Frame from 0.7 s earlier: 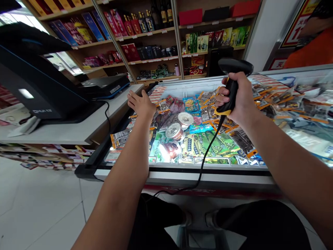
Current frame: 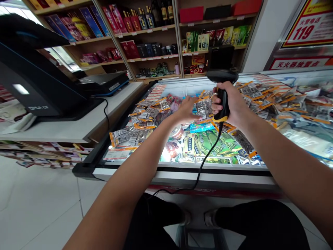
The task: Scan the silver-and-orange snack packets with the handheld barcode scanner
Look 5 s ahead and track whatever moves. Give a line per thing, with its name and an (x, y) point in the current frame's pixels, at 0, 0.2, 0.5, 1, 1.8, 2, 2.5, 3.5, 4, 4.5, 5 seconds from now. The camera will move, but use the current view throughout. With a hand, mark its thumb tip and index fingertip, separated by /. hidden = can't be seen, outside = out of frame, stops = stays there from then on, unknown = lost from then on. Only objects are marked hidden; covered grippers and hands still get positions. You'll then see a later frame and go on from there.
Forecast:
black handheld barcode scanner: (222, 92) (212, 103) (209, 105) (216, 98) (234, 85) (232, 85) (220, 96) (205, 106) (219, 96) (225, 91) (218, 98)
silver-and-orange snack packet: (202, 108) (192, 105) (186, 101) (173, 99) (171, 112) (171, 112) hidden hidden hidden hidden hidden
silver-and-orange snack packet: hidden hidden hidden hidden hidden (217, 122) (192, 114) (179, 102) (175, 106) (171, 112) hidden
left hand: (201, 119)/(201, 99) (187, 107)/(187, 94) (179, 104)/(181, 92) (168, 94)/(168, 85) (224, 127)/(214, 122) (219, 129)/(213, 123) (188, 103)/(191, 100) (180, 92)/(180, 91) unknown
right hand: (216, 83)/(218, 92) (204, 98)/(208, 103) (201, 102)/(206, 106) (208, 92)/(211, 98) (231, 71)/(228, 82) (229, 71)/(225, 82) (212, 88)/(214, 94) (200, 111)/(209, 117) (212, 90)/(213, 96) (217, 82)/(218, 91) (210, 97)/(214, 103)

